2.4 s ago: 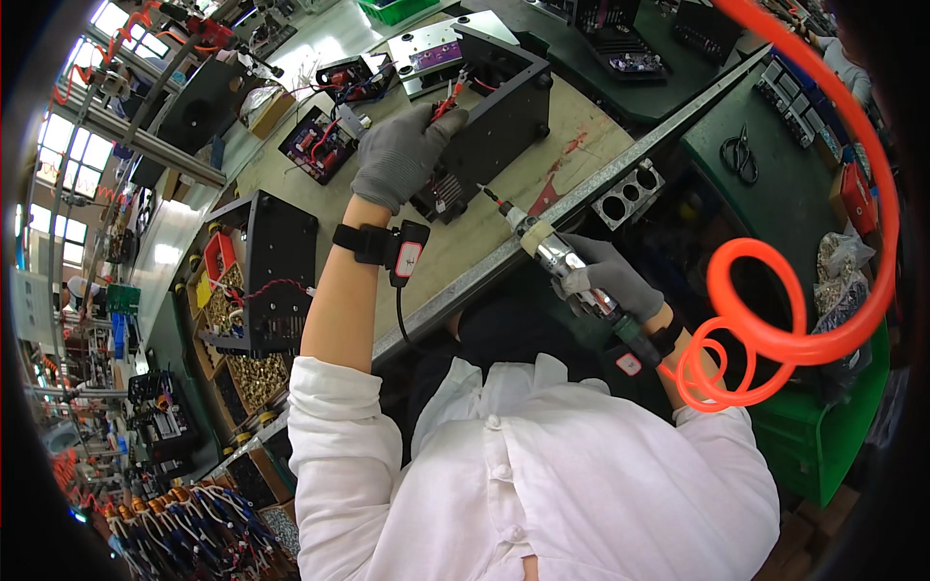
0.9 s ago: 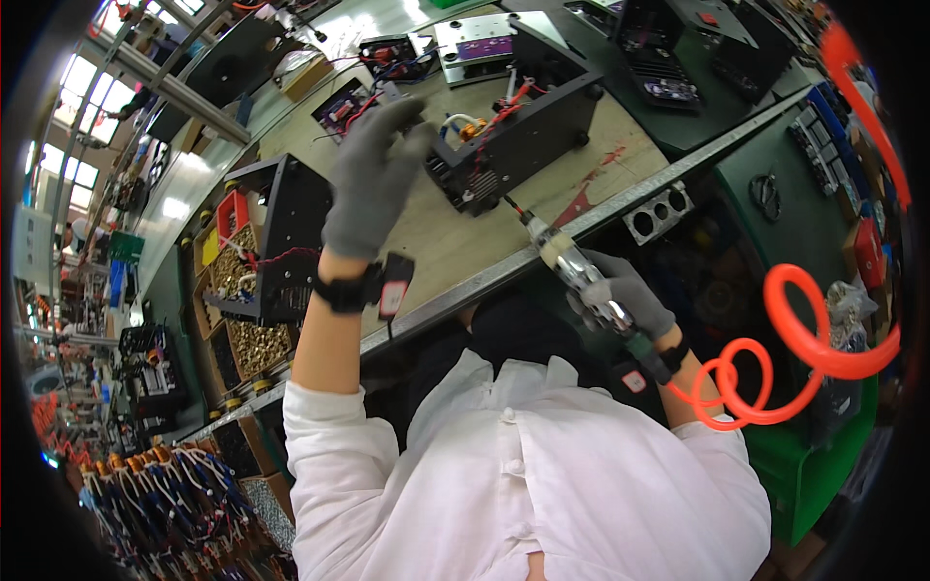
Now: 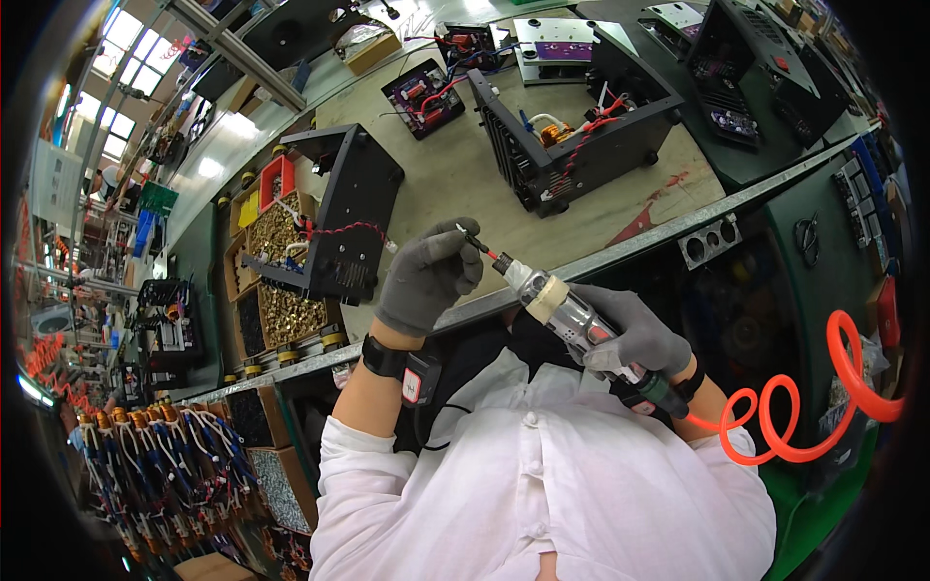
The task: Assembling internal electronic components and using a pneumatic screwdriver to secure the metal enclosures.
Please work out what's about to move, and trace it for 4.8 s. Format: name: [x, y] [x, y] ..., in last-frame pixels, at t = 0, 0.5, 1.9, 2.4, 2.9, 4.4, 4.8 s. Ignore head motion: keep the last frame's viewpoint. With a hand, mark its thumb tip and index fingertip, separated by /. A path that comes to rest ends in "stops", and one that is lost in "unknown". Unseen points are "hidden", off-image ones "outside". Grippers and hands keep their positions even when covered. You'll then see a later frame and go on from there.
pneumatic screwdriver with orange coiled hose: [574, 321] [670, 301] [717, 299] [711, 285] stops
black metal enclosure chassis: [578, 134] [578, 134] [592, 135] [585, 139] [611, 104] [604, 158] [604, 158]
left hand: [447, 236]/[471, 224] [547, 200]/[546, 197] [534, 117]/[527, 120] [576, 183]/[569, 180] [467, 261]/[445, 248] [425, 278]/[417, 280] [428, 271]/[421, 273]
right hand: [594, 364]/[552, 302] [666, 349]/[628, 282] [722, 288]/[710, 299] [677, 235]/[672, 223] [671, 155]/[680, 120] unknown

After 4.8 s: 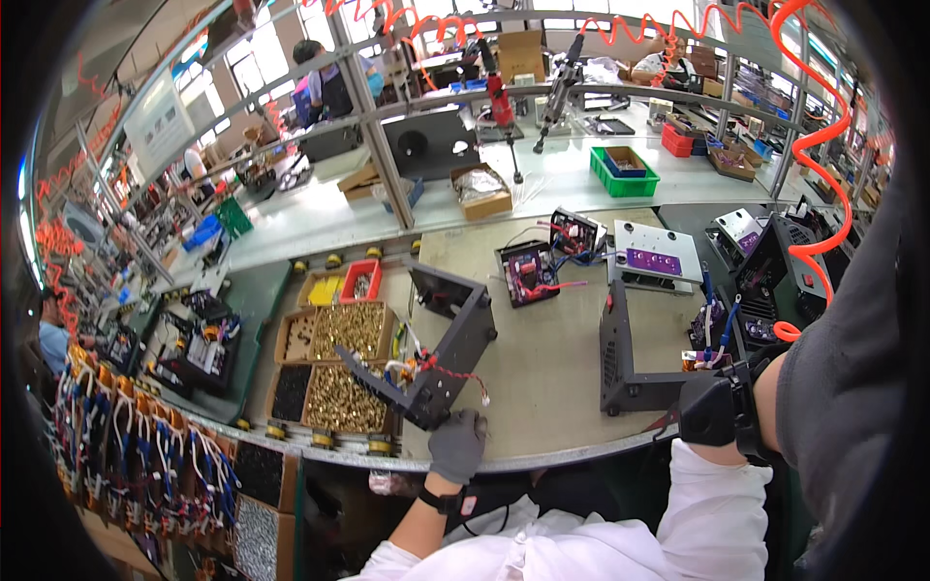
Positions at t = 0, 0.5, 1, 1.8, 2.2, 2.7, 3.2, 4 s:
black metal enclosure chassis: [439, 349] [439, 349] [394, 356] [464, 383] [474, 385] [494, 395] [486, 407] [486, 407]
purple circuit board module with heatsink: [529, 273] [529, 273] [529, 273] [529, 273] [529, 273] [529, 273] [523, 279] [419, 275]
left hand: [481, 420]/[473, 420] [437, 454]/[430, 449] [257, 548]/[256, 554] [392, 440]/[331, 407] [456, 414]/[444, 392] [490, 444]/[470, 425] [420, 410]/[406, 384] [404, 276]/[400, 262]
right hand: [828, 346]/[870, 239] [487, 426]/[478, 405] [372, 353]/[389, 303] [548, 343]/[530, 340] [537, 410]/[523, 388] [533, 287]/[533, 271] [486, 282]/[502, 262] [488, 315]/[466, 297]

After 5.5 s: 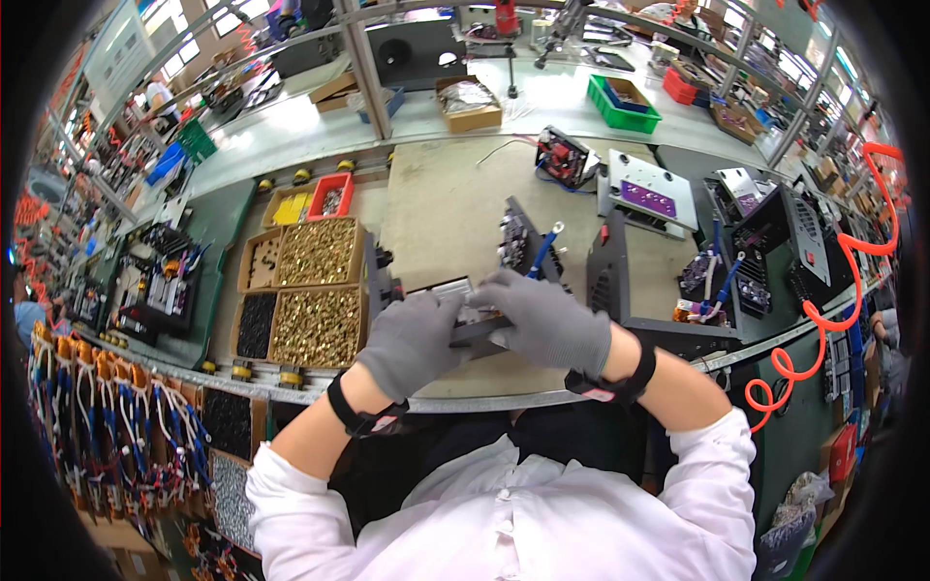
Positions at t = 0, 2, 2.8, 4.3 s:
black metal enclosure chassis: [661, 305] [661, 305] [638, 352] [633, 287]
black metal enclosure chassis: [465, 305] [465, 305] [465, 305] [485, 276]
purple circuit board module with heatsink: [450, 305] [404, 278] stops
purple circuit board module with heatsink: [565, 158] [549, 241] [644, 336] [643, 270]
left hand: [467, 355]/[457, 305] [504, 275]/[523, 238] [635, 346]/[631, 315] [463, 311]/[445, 278]
right hand: [491, 330]/[480, 294] [624, 257]/[597, 242] [659, 382]/[668, 371] [655, 308]/[660, 270]

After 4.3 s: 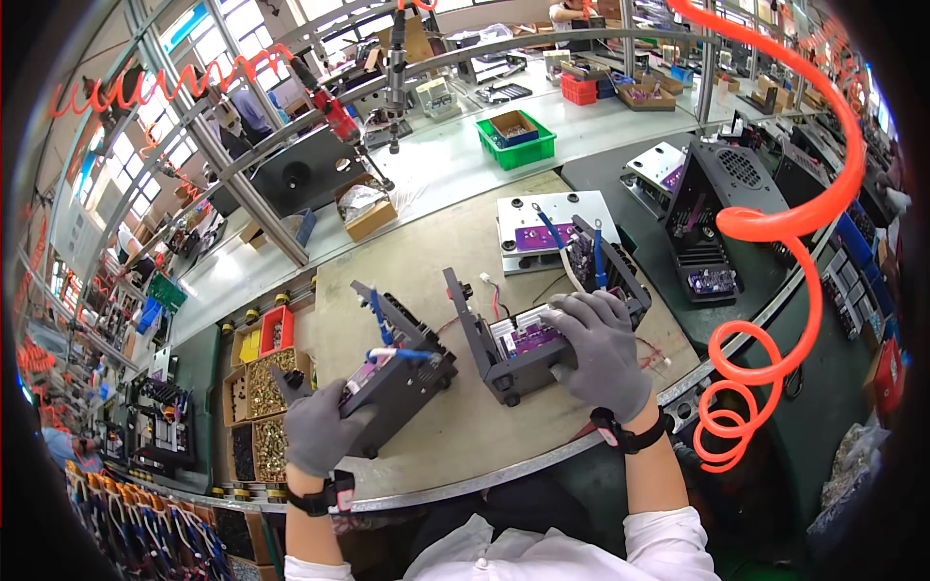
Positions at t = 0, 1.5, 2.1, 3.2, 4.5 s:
pneumatic screwdriver with orange coiled hose: hidden [579, 491] [527, 438] [511, 447] [479, 497]
left hand: [370, 415]/[346, 391] [341, 395]/[317, 375] [278, 463]/[277, 462] [216, 537]/[219, 531] [363, 416]/[387, 429]
right hand: [565, 360]/[550, 320] [595, 514]/[553, 468] [537, 448]/[519, 422] [516, 460]/[507, 436] [493, 533]/[463, 471]

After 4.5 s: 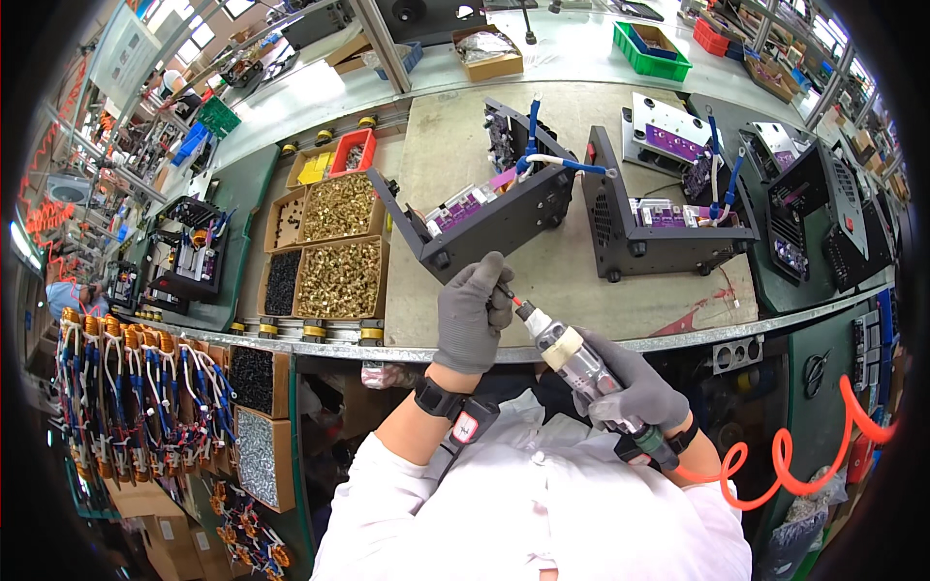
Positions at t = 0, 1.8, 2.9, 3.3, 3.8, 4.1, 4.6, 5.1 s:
pneumatic screwdriver with orange coiled hose: [586, 372] [584, 318] [573, 383] [580, 334] [570, 325] [575, 376] [555, 374] [528, 352]
left hand: [485, 253]/[505, 274] [400, 136]/[419, 138] [457, 274]/[483, 287] [481, 294]/[504, 301] [461, 297]/[478, 289] [468, 281]/[488, 284] [464, 286]/[485, 284] [434, 300]/[455, 298]
right hand: [601, 412]/[566, 341] [584, 339]/[561, 279] [585, 412]/[545, 345] [575, 360]/[573, 296] [566, 347]/[562, 289] [579, 400]/[554, 341] [562, 404]/[541, 338] [527, 384]/[523, 309]

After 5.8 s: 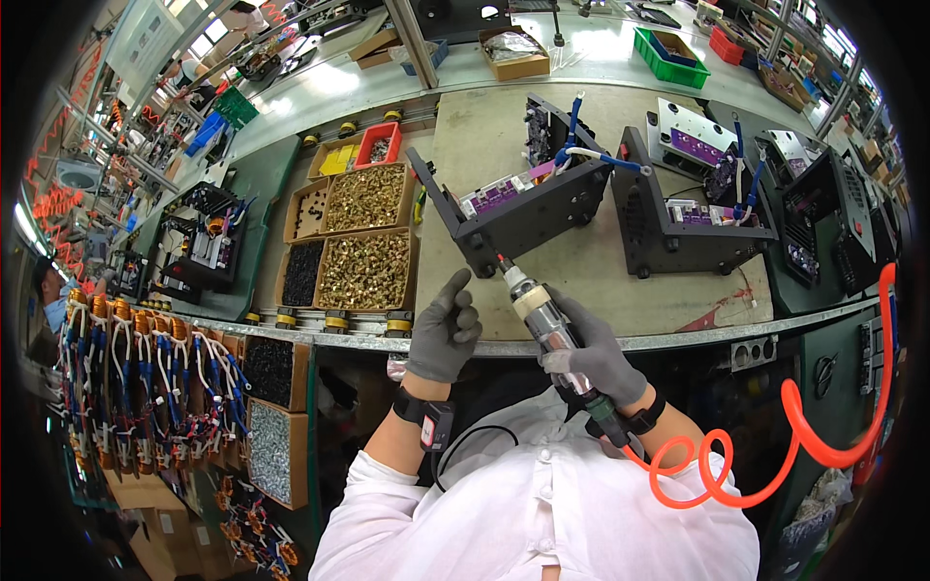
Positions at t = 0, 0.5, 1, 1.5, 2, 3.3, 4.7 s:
pneumatic screwdriver with orange coiled hose: [554, 334] [575, 367] [567, 346] [557, 340] [584, 369] [733, 367] [717, 372]
black metal enclosure chassis: [693, 227] [693, 227] [693, 227] [693, 227] [693, 227] [708, 231] [713, 235]
left hand: [449, 287]/[467, 272] [476, 274]/[499, 277] [473, 295]/[491, 292] [450, 292]/[468, 290] [496, 269]/[513, 278] [721, 195]/[688, 195] [665, 200]/[681, 204]
right hand: [554, 364]/[550, 294] [583, 394]/[555, 334] [562, 367]/[556, 308] [549, 359]/[545, 303] [590, 393]/[568, 332] [738, 394]/[729, 334] [725, 400]/[708, 335]

